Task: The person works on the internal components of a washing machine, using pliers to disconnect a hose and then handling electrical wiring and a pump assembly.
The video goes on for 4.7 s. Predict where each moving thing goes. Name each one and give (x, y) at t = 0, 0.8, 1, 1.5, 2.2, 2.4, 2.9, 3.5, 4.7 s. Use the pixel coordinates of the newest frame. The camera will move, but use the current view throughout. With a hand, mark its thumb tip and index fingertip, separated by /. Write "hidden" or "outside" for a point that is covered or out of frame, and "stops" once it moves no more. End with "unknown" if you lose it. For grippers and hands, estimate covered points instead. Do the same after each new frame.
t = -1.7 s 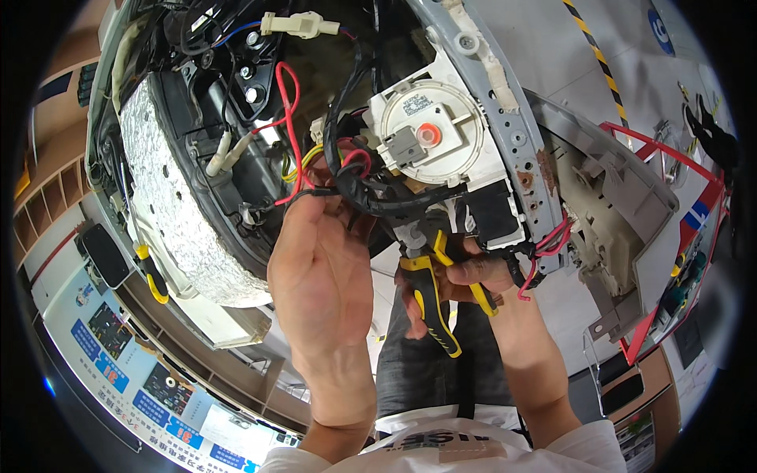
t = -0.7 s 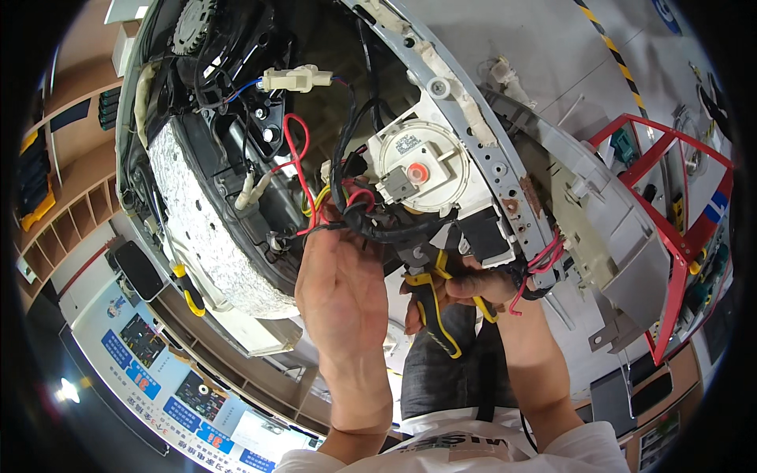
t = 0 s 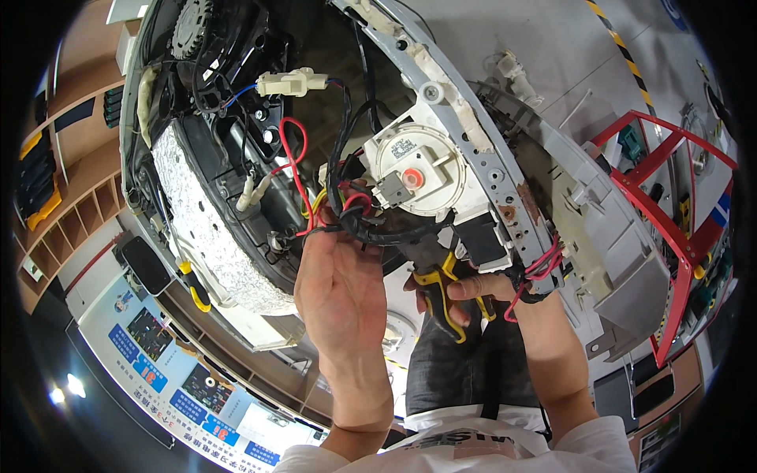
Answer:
yellow and black pliers: (436, 273) (434, 272) (434, 272) (435, 274) (438, 275) (457, 268) (507, 319) (500, 340) (519, 352)
black and red wiring harness with cream connector: (337, 205) (335, 207) (334, 207) (332, 207) (349, 205) (369, 196) (390, 181) (396, 177) (394, 194)
left hand: (312, 235)/(341, 188) (310, 232)/(337, 192) (312, 234)/(340, 193) (311, 238)/(338, 193) (322, 232)/(341, 190) (346, 227)/(358, 194) (402, 185)/(405, 169) (430, 190)/(413, 151) (389, 211)/(406, 198)
right hand: (466, 258)/(424, 271) (464, 260)/(426, 277) (463, 265)/(427, 283) (451, 278)/(415, 305) (465, 283)/(413, 292) (473, 282)/(430, 270) (509, 338)/(485, 319) (500, 363)/(477, 338) (511, 378)/(502, 339)

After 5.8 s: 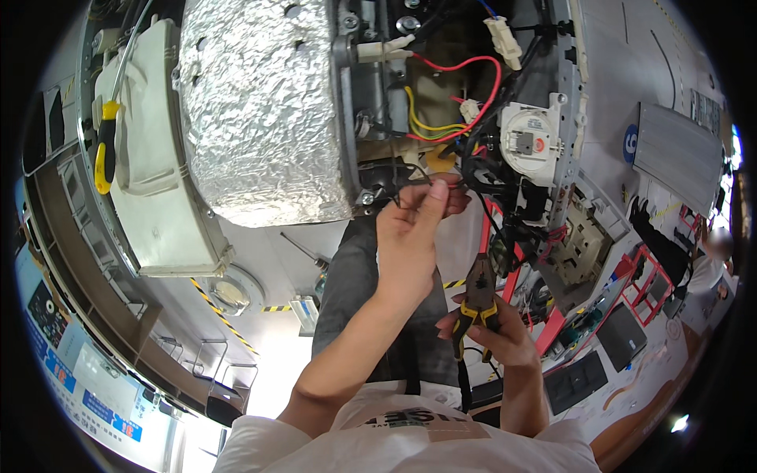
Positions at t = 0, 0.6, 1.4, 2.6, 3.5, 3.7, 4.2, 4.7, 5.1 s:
yellow and black pliers: (479, 310) (474, 309) (468, 309) (476, 312) (482, 308) (484, 310) (487, 310) (470, 311) (458, 319)
black and red wiring harness with cream connector: (464, 148) (494, 109) (489, 97) (450, 58) (443, 142) (442, 157) (421, 147) (429, 154) (429, 154)
small white plug with red wires: hidden hidden hidden hidden hidden hidden (452, 105) (467, 112) (531, 122)
left hand: (438, 187)/(450, 183) (483, 150)/(475, 104) (457, 114)/(481, 57) (429, 64)/(422, 47) (407, 125)/(425, 121) (434, 102)/(445, 95) (434, 110)/(445, 97) (451, 115)/(460, 102) (547, 162)/(525, 147)
right hand: (470, 332)/(457, 296) (464, 332)/(452, 297) (456, 333)/(445, 300) (464, 342)/(455, 302) (470, 343)/(458, 297) (472, 344)/(460, 298) (475, 346)/(464, 296) (458, 347)/(448, 299) (445, 353)/(437, 304)

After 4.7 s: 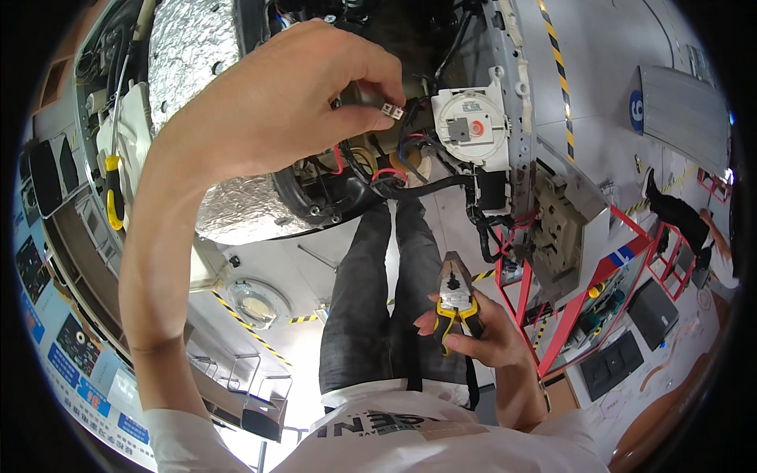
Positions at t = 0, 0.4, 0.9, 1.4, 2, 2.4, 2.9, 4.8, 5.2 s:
yellow and black pliers: (457, 306) (445, 315) (431, 318) (437, 316) (438, 312) (444, 313) (452, 312) (439, 322) (445, 319)
small white plug with red wires: (392, 111) (440, 106) (438, 117) (426, 116) (437, 124) (438, 124) hidden hidden hidden
left hand: (376, 118)/(383, 104) (464, 145)/(446, 133) (440, 127)/(441, 113) (407, 111)/(400, 102) (418, 119)/(415, 108) (413, 116)/(410, 99) (417, 130)/(408, 119) (427, 145)/(429, 135) (428, 139)/(427, 130)
right hand: (444, 343)/(435, 295) (432, 350)/(423, 301) (422, 352)/(414, 303) (424, 348)/(417, 306) (426, 345)/(418, 305) (432, 346)/(423, 298) (439, 346)/(431, 297) (424, 355)/(418, 310) (431, 353)/(425, 307)

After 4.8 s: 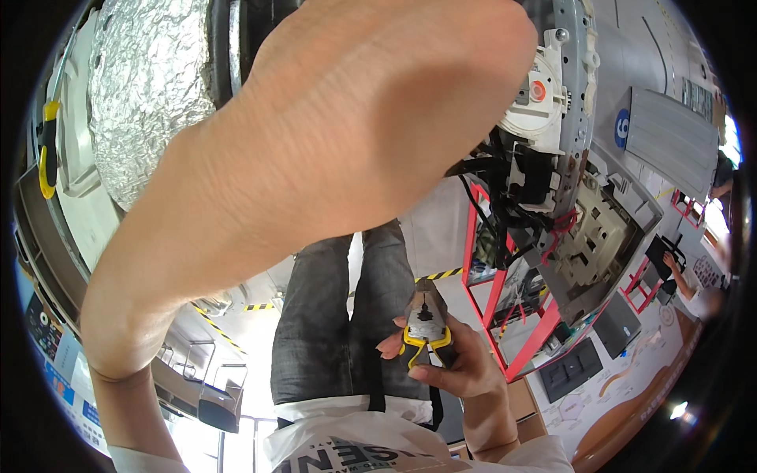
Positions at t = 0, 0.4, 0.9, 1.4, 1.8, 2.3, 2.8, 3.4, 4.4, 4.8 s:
yellow and black pliers: (426, 335) (432, 331) (429, 328) (430, 325) (425, 320) (418, 328) (430, 322) (431, 322) (435, 315) (428, 312)
black and red wiring harness with cream connector: (369, 95) (369, 95) (369, 95) (369, 95) (360, 35) (373, 56) (389, 86) stops
left hand: (460, 106)/(468, 91) (463, 97)/(468, 83) (459, 100)/(465, 81) (401, 163)/(410, 113) (406, 113)/(410, 100) (421, 58)/(411, 54) (425, 40)/(407, 44) (417, 55)/(421, 38) outside/(578, 19) outside
right hand: (408, 375)/(400, 319) (415, 371)/(407, 316) (416, 366)/(407, 316) (415, 359)/(410, 310) (410, 354)/(404, 310) (402, 362)/(397, 318) (414, 360)/(407, 319) (416, 359)/(409, 309) (421, 353)/(413, 301) (411, 350)/(406, 304)

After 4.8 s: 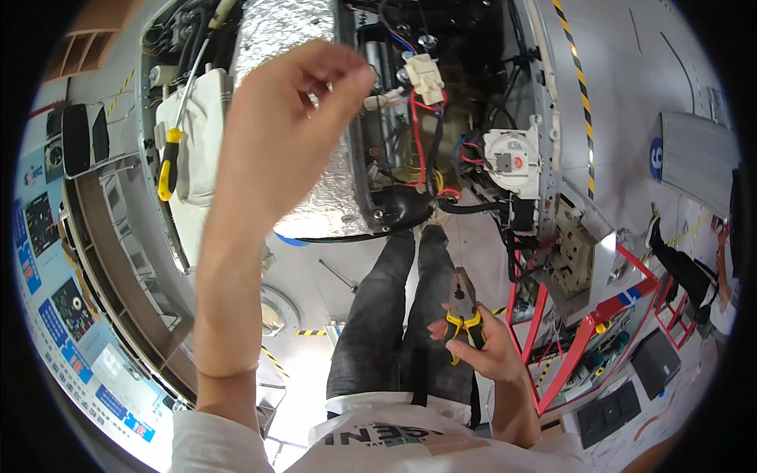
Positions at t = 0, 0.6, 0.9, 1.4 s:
black and red wiring harness with cream connector: (433, 154) (432, 161) (423, 153) (412, 165)
left hand: (380, 78)/(364, 73) (391, 182)/(380, 172) (425, 207)/(436, 184) (412, 232)/(427, 221)

